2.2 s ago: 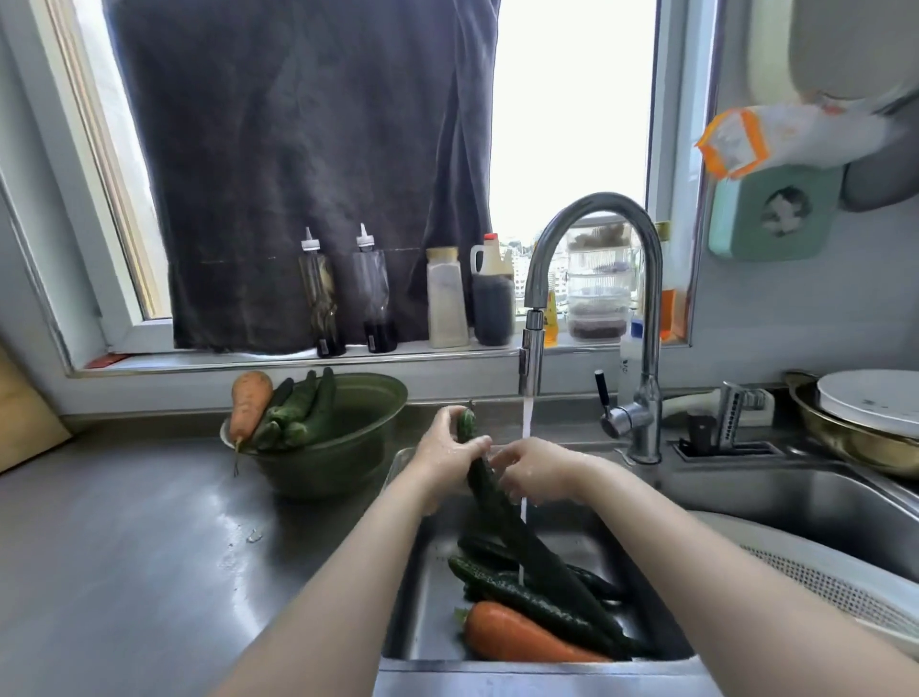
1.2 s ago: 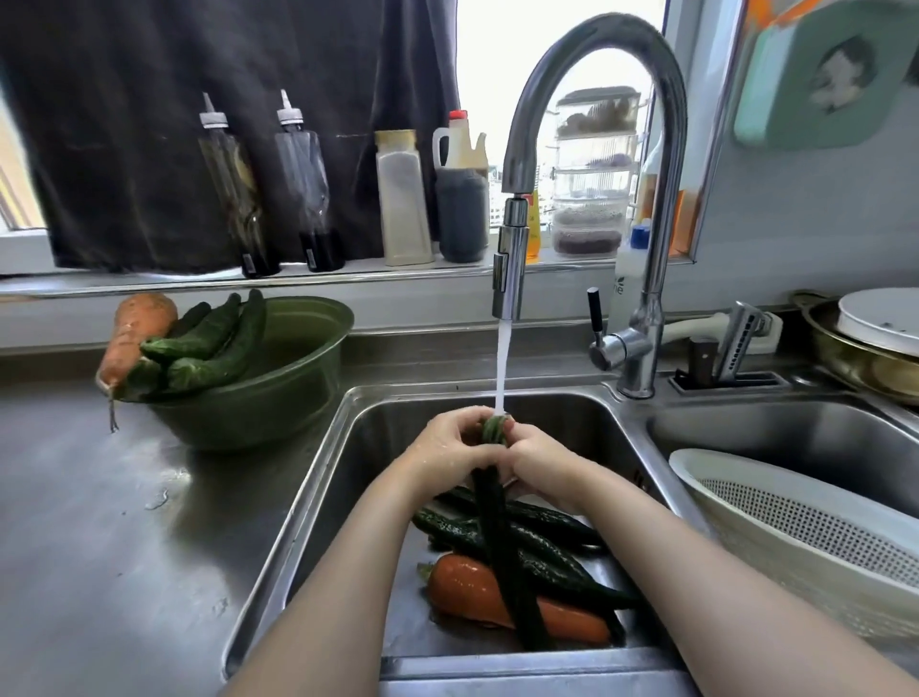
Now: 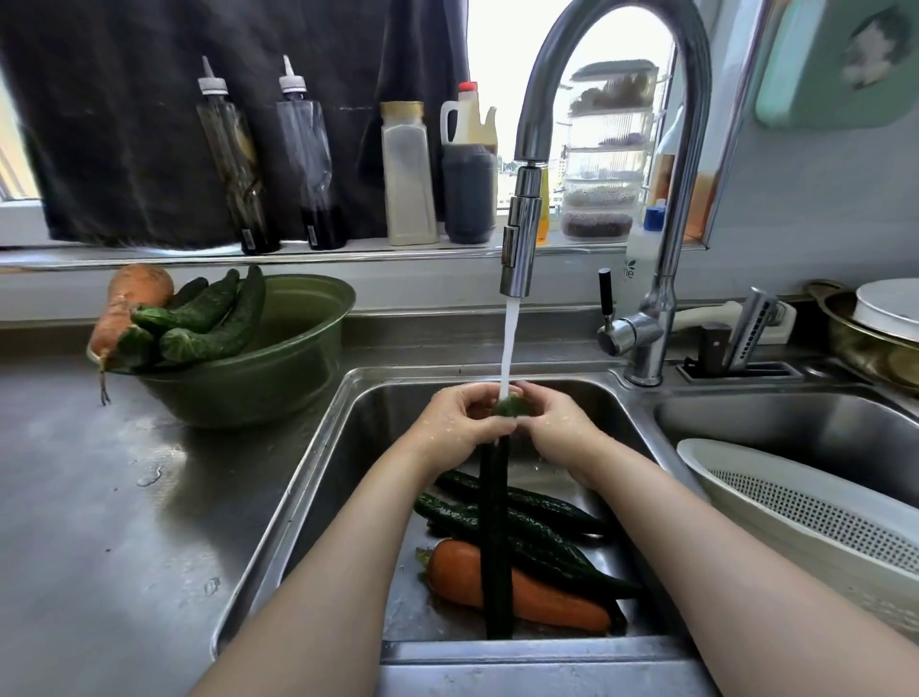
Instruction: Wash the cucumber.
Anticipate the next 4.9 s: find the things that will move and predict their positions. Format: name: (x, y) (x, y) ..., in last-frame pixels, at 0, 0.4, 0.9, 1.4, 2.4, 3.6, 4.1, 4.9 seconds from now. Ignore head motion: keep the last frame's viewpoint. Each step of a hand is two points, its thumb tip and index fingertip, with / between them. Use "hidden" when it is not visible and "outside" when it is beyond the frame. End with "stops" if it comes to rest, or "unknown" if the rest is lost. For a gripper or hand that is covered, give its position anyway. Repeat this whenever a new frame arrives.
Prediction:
long dark green cucumber: (494, 520) (531, 511) (539, 487) (529, 481) (547, 461) (530, 472) (508, 450) (497, 426)
left hand: (511, 426)/(520, 395) (504, 377)/(513, 392) (475, 369)/(494, 362) (491, 361)/(504, 379) (460, 354)/(483, 364) (476, 349)/(473, 360) (452, 346)/(464, 351) (471, 347)/(469, 353)
right hand: (509, 427)/(501, 390) (504, 426)/(485, 454) (486, 444)/(489, 457) (490, 485)/(490, 477) (491, 383)/(491, 415) (469, 428)/(480, 452) (454, 418)/(462, 369) (494, 368)/(478, 426)

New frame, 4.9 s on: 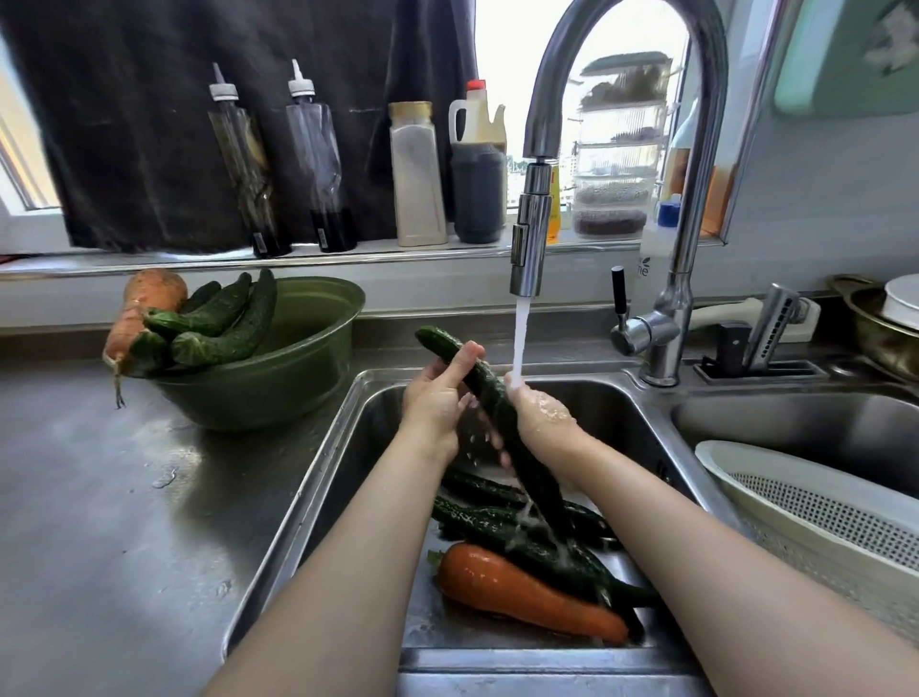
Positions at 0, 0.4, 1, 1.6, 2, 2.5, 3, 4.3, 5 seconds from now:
long dark green cucumber: (508, 428) (514, 428) (497, 428) (487, 398) (496, 403) (481, 401) (489, 393) (510, 418) (548, 474)
left hand: (481, 348)/(480, 354) (481, 356)/(497, 356) (449, 352)/(454, 365) (474, 363)/(470, 362) (493, 370)/(497, 364) (479, 358)/(473, 369) (481, 355)/(488, 359) (496, 373)/(487, 354) (522, 365)/(522, 377)
right hand: (505, 368)/(489, 428) (497, 361)/(504, 434) (491, 397)/(483, 411) (510, 387)/(503, 426) (493, 384)/(495, 428) (493, 383)/(490, 441) (510, 391)/(504, 428) (510, 393)/(503, 443) (522, 505)/(535, 497)

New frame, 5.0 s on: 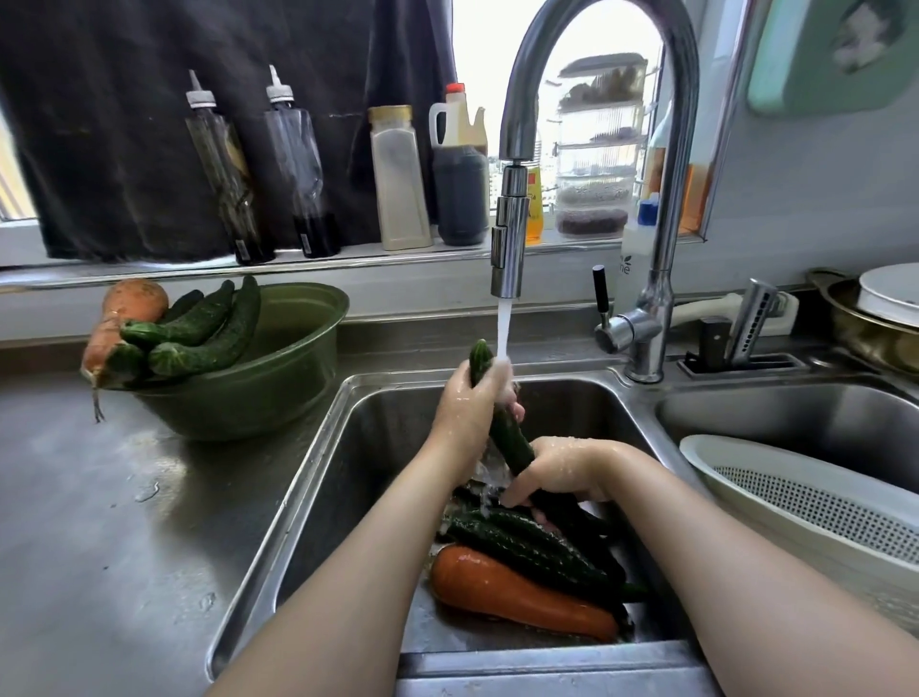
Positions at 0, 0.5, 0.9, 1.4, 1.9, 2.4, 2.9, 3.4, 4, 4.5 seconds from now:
long dark green cucumber: (534, 474) (546, 480) (548, 476) (524, 462) (524, 482) (523, 487) (532, 476) (523, 466) (502, 417) (460, 410)
left hand: (506, 366)/(507, 378) (473, 361)/(494, 376) (489, 361)/(512, 401) (454, 346)/(484, 386) (493, 354)/(520, 365) (491, 359)/(514, 347) (467, 355)/(477, 367) (479, 350)/(493, 378) (481, 357)/(501, 369) (429, 358)/(442, 373)
right hand: (510, 505)/(523, 498) (511, 497)/(514, 485) (526, 498)/(532, 490) (523, 500)/(522, 488) (503, 484)/(500, 477) (499, 494)/(493, 488) (498, 496)/(501, 486) (489, 474)/(488, 470) (502, 367)/(488, 437) (458, 424)/(466, 446)

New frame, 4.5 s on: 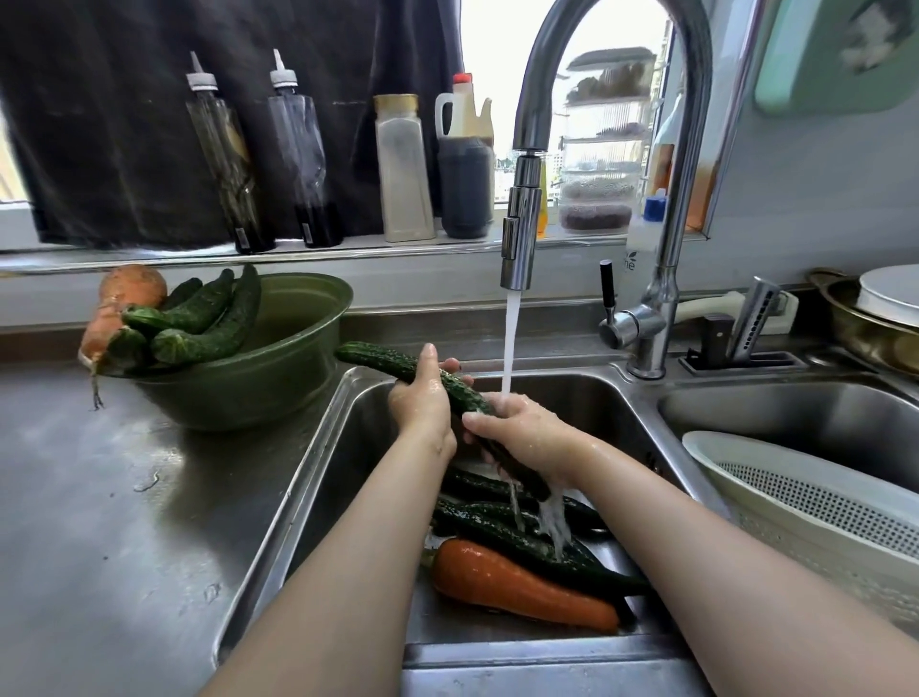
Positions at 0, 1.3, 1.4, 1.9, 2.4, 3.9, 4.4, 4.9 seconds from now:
long dark green cucumber: (465, 402) (552, 482) (551, 485) (533, 525) hidden hidden hidden hidden
tapered green cucumber: (191, 310) (191, 310) (191, 310) (191, 310) (191, 310) (295, 194) (435, 368) (514, 483)
left hand: (434, 350)/(446, 366) (523, 393)/(515, 388) (505, 381)/(511, 390) (459, 450)/(443, 453) (440, 363)/(436, 373) (279, 218)/(268, 164) (440, 257)/(440, 254) (505, 369)/(506, 381)
right hand: (464, 416)/(471, 439) (514, 499)/(526, 498) (515, 511)/(530, 504) (507, 522)/(518, 502) (437, 388)/(443, 400) (281, 186)/(276, 142) (423, 243)/(411, 239) (501, 399)/(493, 407)

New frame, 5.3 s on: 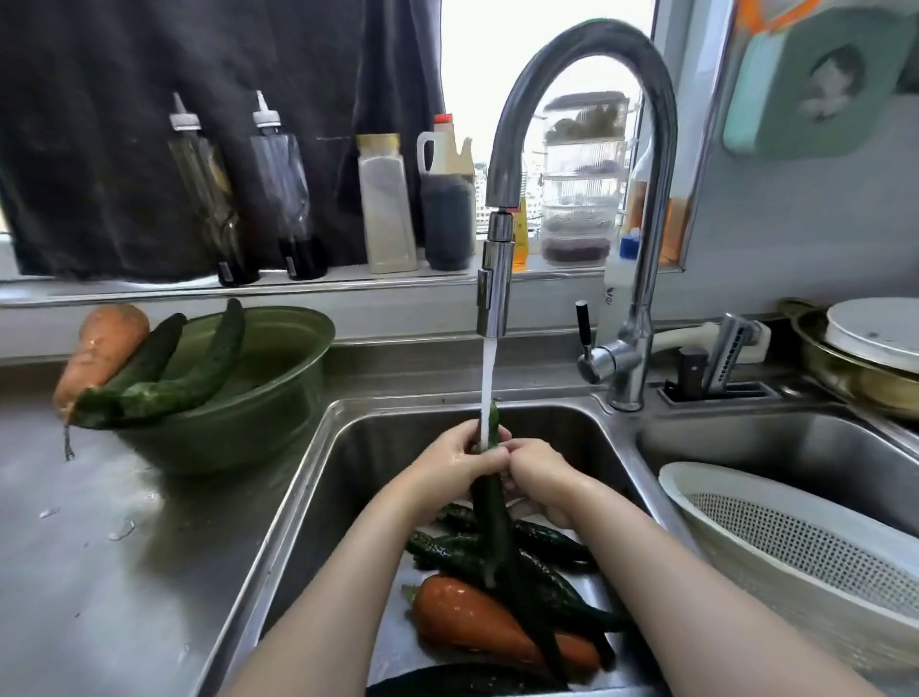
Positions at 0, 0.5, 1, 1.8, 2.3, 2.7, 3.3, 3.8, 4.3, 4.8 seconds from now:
tapered green cucumber: (500, 549) (501, 541) (503, 543) (502, 520) (527, 510) (485, 503) (535, 502) (525, 500) (513, 484) (500, 480)
left hand: (509, 455)/(510, 438) (496, 468)/(500, 433) (494, 471)/(503, 443) (471, 371)/(482, 417) (487, 397)/(508, 414) (428, 375)/(428, 373) (501, 388)/(508, 411) (476, 382)/(486, 403) (471, 381)/(494, 393) (470, 369)/(495, 392)
right hand: (502, 461)/(471, 458) (490, 440)/(472, 435) (481, 403)/(479, 421) (482, 438)/(466, 468) (505, 431)/(489, 478) (452, 431)/(441, 452) (507, 419)/(498, 479) (491, 415)/(482, 483) (497, 415)/(480, 475) (491, 413)/(472, 479)

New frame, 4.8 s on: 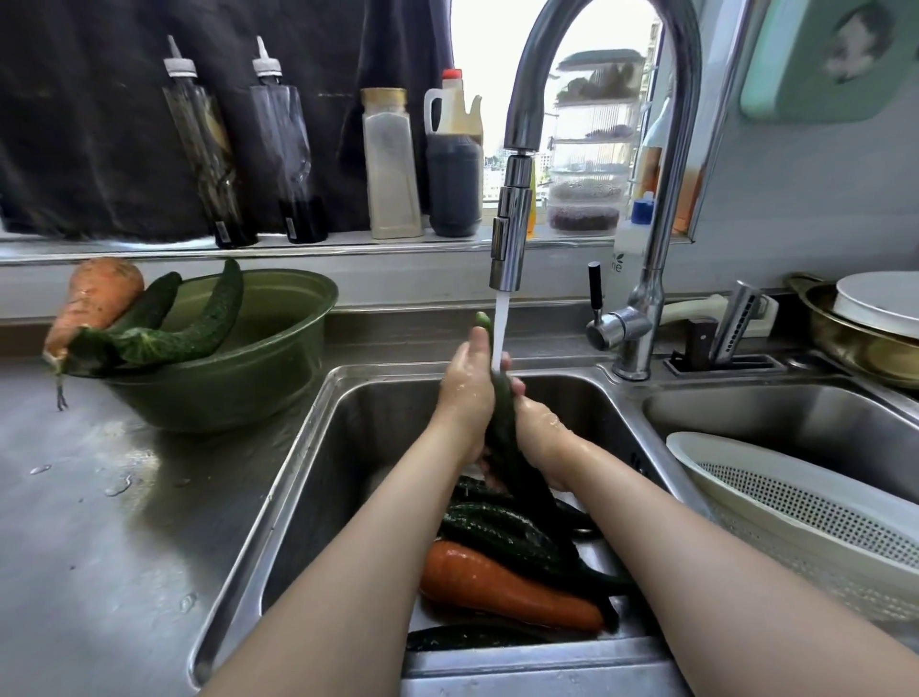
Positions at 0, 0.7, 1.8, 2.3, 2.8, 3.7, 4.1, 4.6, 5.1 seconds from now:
tapered green cucumber: (505, 446) (499, 436) (487, 426) (444, 456) (420, 457) (473, 421) (439, 414) (422, 392) (428, 390)
glossy dark cucumber: (517, 503) (517, 503) (517, 503) (517, 489) (508, 483) (504, 496) stops
left hand: (479, 328)/(505, 353) (445, 336)/(459, 335) (489, 363)/(469, 370) (434, 379)/(435, 392) (408, 376)/(415, 387) (437, 369)/(451, 390) (423, 374)/(437, 383) (432, 359)/(421, 376) (438, 360)/(415, 371)
right hand: (499, 375)/(479, 441) (486, 381)/(463, 417) (520, 448)/(510, 460) (503, 488)/(519, 496) (493, 459)/(483, 495) (485, 407)/(476, 456) (475, 392)/(477, 447) (455, 402)/(447, 421) (456, 402)/(444, 404)

